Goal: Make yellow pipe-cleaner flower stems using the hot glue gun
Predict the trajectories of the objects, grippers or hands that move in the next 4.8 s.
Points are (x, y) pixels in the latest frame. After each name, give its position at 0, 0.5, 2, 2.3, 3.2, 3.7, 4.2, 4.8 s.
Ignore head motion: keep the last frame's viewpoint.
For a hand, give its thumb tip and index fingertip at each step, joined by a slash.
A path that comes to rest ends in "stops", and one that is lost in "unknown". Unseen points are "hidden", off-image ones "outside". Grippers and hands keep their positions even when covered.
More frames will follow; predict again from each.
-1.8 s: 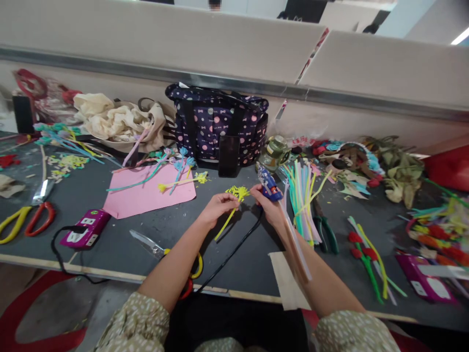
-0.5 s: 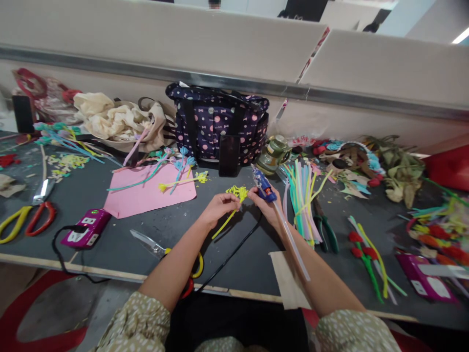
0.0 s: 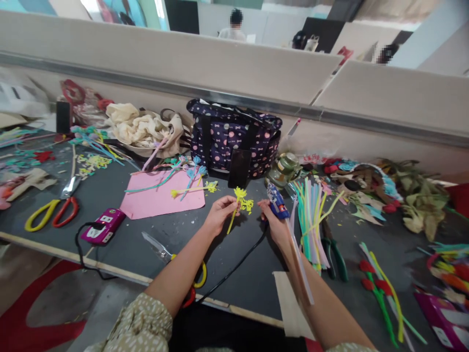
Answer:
blue hot glue gun: (277, 202) (270, 204) (267, 204) (266, 203) (268, 202) stops
yellow pipe-cleaner flower: (236, 208) (227, 198) (221, 193) (218, 192) (220, 197) (201, 184) (181, 194) (182, 198)
left hand: (239, 205)/(237, 204) (228, 197)/(227, 199) (222, 193)/(223, 193) (220, 193)/(218, 194) (220, 191)/(219, 192) (201, 179)/(198, 181) (175, 195)/(173, 195) (177, 200)/(175, 200)
right hand: (263, 204)/(262, 204) (257, 208)/(257, 209) stops

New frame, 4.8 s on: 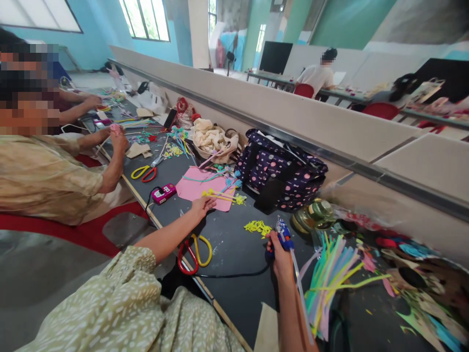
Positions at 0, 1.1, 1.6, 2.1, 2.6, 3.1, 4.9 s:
blue hot glue gun: (284, 236) (278, 226) (287, 232) (274, 234) (228, 211) (188, 194) (189, 192)
left hand: (212, 195)/(211, 195) (206, 230)/(206, 234) (209, 220)/(209, 223) (209, 214)/(209, 217) (190, 206)/(191, 209) (157, 199)/(159, 200) (265, 227)/(263, 229)
right hand: (271, 231)/(270, 234) (264, 235)/(269, 228) (270, 239)/(279, 234) (264, 241)/(271, 239) (221, 216)/(229, 216) (186, 201)/(193, 196) (321, 340)/(318, 330)

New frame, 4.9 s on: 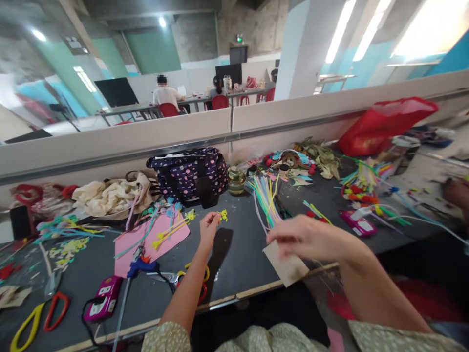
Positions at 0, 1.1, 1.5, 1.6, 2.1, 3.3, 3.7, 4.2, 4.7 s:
yellow pipe cleaner: hidden (266, 191) (266, 182) (268, 182) (261, 178) (228, 191) (207, 206) (197, 207) (199, 207)
bundle of pastel pipe cleaners: (267, 201) (267, 201) (267, 201) (267, 201) (267, 201) (267, 201) (265, 197) (262, 193) (266, 194)
left hand: (220, 214)/(221, 217) (215, 223)/(219, 229) (214, 222)/(218, 228) (214, 222)/(218, 229) (215, 221)/(219, 228) (236, 212)/(239, 212) (216, 224)/(219, 225) (212, 226)/(214, 226) (211, 226)/(214, 226)
right hand: (277, 230)/(275, 228) (265, 197)/(268, 193) (268, 193)/(269, 193) (269, 193)/(269, 194) (265, 189)/(265, 190) (248, 195)/(249, 196) (258, 207)/(270, 195) (258, 204)/(268, 194) (263, 206)/(273, 193)

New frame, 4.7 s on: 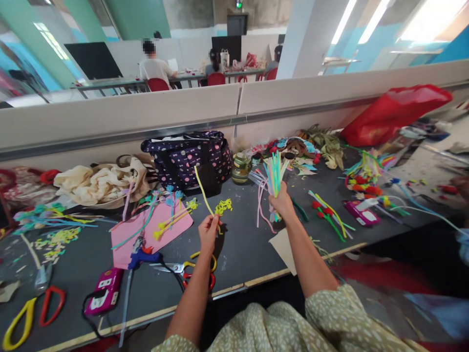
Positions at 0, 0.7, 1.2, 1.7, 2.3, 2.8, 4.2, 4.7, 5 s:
yellow pipe cleaner: (205, 198) (203, 196) (202, 197) (203, 197) (203, 200) (205, 199) (195, 194) (202, 204) (211, 205)
bundle of pastel pipe cleaners: (274, 184) (274, 191) (259, 194) (262, 178) (249, 165) (258, 171) (249, 178) stops
green glass jar: (241, 168) (241, 168) (241, 168) (241, 168) (236, 157) stops
left hand: (218, 217)/(220, 217) (217, 217)/(219, 216) (217, 216)/(219, 217) (217, 217)/(219, 218) (216, 217)/(219, 219) (217, 216)/(220, 218) (218, 206)/(219, 204) (206, 203)/(207, 202) (199, 204)/(200, 204)
right hand: (270, 196)/(281, 183) (266, 200)/(270, 191) (259, 210)/(267, 193) (248, 182)/(251, 179) (235, 164)/(236, 165) (252, 183)/(256, 177) (225, 209)/(223, 209) (233, 207)/(233, 210) (238, 203)/(237, 205)

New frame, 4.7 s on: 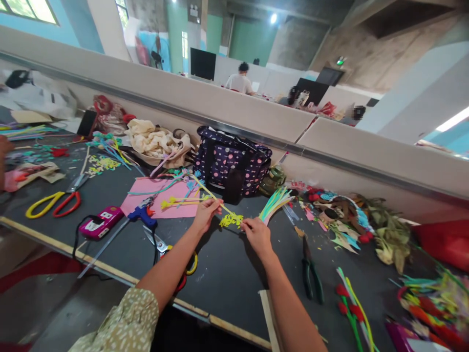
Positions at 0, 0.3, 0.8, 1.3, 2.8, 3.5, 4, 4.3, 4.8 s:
yellow pipe cleaner: (217, 200) (224, 206) (231, 212) (243, 231) (233, 210) (232, 231) (231, 228) (232, 227) (231, 232)
left hand: (221, 202)/(223, 202) (215, 198)/(216, 199) (232, 212)/(234, 212) (234, 214)/(235, 217) (228, 208)/(228, 205) (239, 226)/(238, 229) (237, 223)/(236, 223) (237, 217)/(237, 214) (241, 223)/(241, 227)
right hand: (243, 223)/(241, 226) (250, 222)/(248, 224) (239, 223)/(237, 220) (238, 223)/(236, 225) (251, 219)/(244, 216) (252, 222)/(244, 218) (246, 223)/(238, 219) (239, 224)/(234, 225) (244, 225)/(240, 228)

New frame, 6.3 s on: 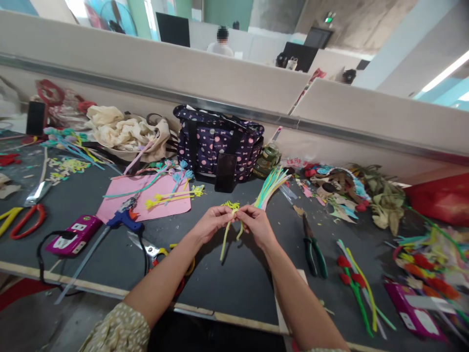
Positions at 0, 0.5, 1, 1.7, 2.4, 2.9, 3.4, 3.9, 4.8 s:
yellow pipe cleaner: (230, 220) (231, 221) (228, 218) (241, 220) (229, 228) (228, 225) (227, 223) (228, 223) (225, 221)

